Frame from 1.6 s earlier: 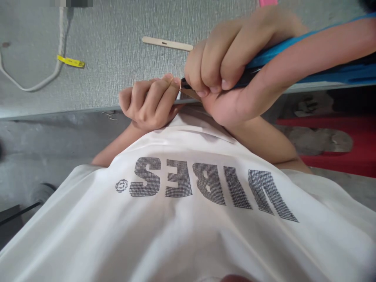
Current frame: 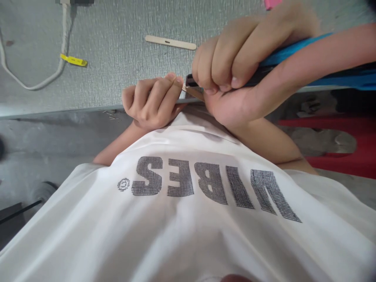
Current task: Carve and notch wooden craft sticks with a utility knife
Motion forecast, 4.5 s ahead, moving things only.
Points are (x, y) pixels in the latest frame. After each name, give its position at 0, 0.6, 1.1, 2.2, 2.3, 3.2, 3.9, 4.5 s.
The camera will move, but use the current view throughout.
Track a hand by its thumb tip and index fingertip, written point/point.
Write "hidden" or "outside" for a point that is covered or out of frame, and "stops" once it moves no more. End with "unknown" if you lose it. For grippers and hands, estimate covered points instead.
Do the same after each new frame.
blue utility knife: (267, 67) (270, 64) (272, 66) (271, 73) (271, 73) hidden hidden (295, 70)
left hand: (180, 101)/(170, 82) (185, 96)/(171, 84) (181, 94)/(172, 83) (184, 94)/(172, 85) (185, 95)/(173, 83) (185, 92)/(174, 84) (183, 91)/(174, 83) (185, 100)/(176, 81)

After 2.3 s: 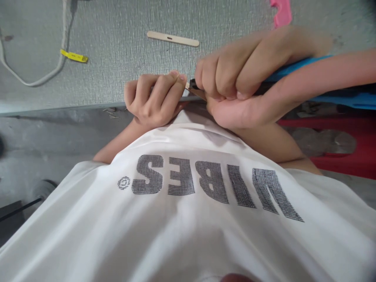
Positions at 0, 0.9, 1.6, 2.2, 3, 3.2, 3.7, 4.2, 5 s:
blue utility knife: (273, 78) hidden hidden (297, 77) hidden hidden (346, 26) (341, 40) hidden
wooden craft stick: (190, 89) (191, 89) (187, 87) (188, 88) (189, 70) (193, 72) (197, 78) (196, 72) (198, 87)
wooden craft stick with a slot: (173, 38) (173, 38) (173, 38) (173, 38) (173, 38) (173, 38) (173, 38) (163, 31) (161, 37)
left hand: (186, 95)/(173, 82) (186, 92)/(175, 83) (184, 90)/(175, 82) (185, 100)/(177, 80) (185, 107)/(175, 75) (186, 109)/(181, 70) (190, 104)/(201, 100) (200, 108)/(194, 68) (197, 96)/(191, 91)

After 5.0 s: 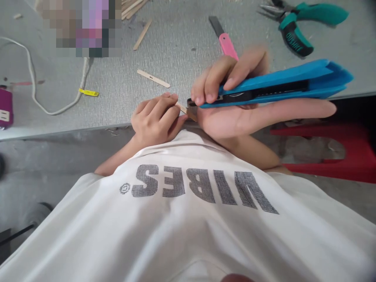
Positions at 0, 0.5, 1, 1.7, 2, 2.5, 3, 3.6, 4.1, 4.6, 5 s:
blue utility knife: (264, 89) (261, 82) (260, 78) (261, 68) (257, 88) (256, 97) (245, 83) (237, 81) (239, 84) (239, 87) (239, 88)

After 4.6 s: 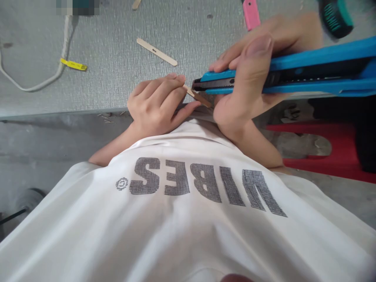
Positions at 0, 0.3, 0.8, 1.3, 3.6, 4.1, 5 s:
blue utility knife: (276, 63) (277, 65) (273, 74) (273, 77) hidden (279, 105) (275, 101)

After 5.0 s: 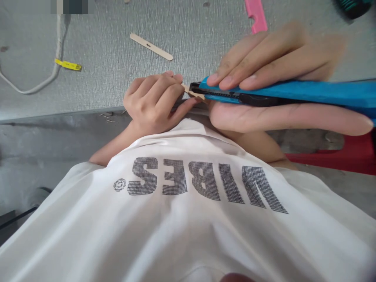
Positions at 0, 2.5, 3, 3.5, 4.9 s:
wooden craft stick: (190, 92) (191, 93) (192, 93) (194, 94) outside
left hand: (193, 101)/(182, 93) (195, 101)/(184, 94) (195, 102)/(182, 97) (196, 106)/(181, 93) (177, 3)/(176, 13)

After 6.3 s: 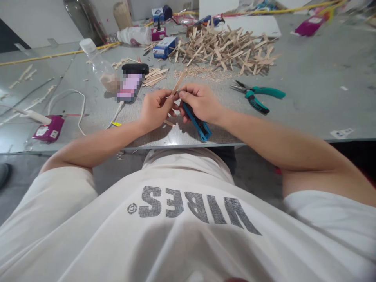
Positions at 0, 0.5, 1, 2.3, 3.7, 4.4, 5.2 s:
blue utility knife: (196, 121) (198, 122) (198, 122) (200, 124) (204, 123) (208, 121) (206, 119)
wooden craft stick: (177, 86) (178, 89) (178, 86) (175, 95) (177, 95) stops
left hand: (181, 92)/(178, 100) (182, 95)/(180, 102) (178, 97)/(175, 98) (180, 105)/(174, 97) (182, 110)/(175, 96) (179, 116)/(176, 101) (185, 113)/(174, 100)
right hand: (176, 93)/(177, 100) (171, 93)/(179, 103) (171, 95)/(178, 103) (178, 103)/(181, 112) (181, 106)/(185, 114) (185, 110)/(184, 117) (181, 108)/(182, 116)

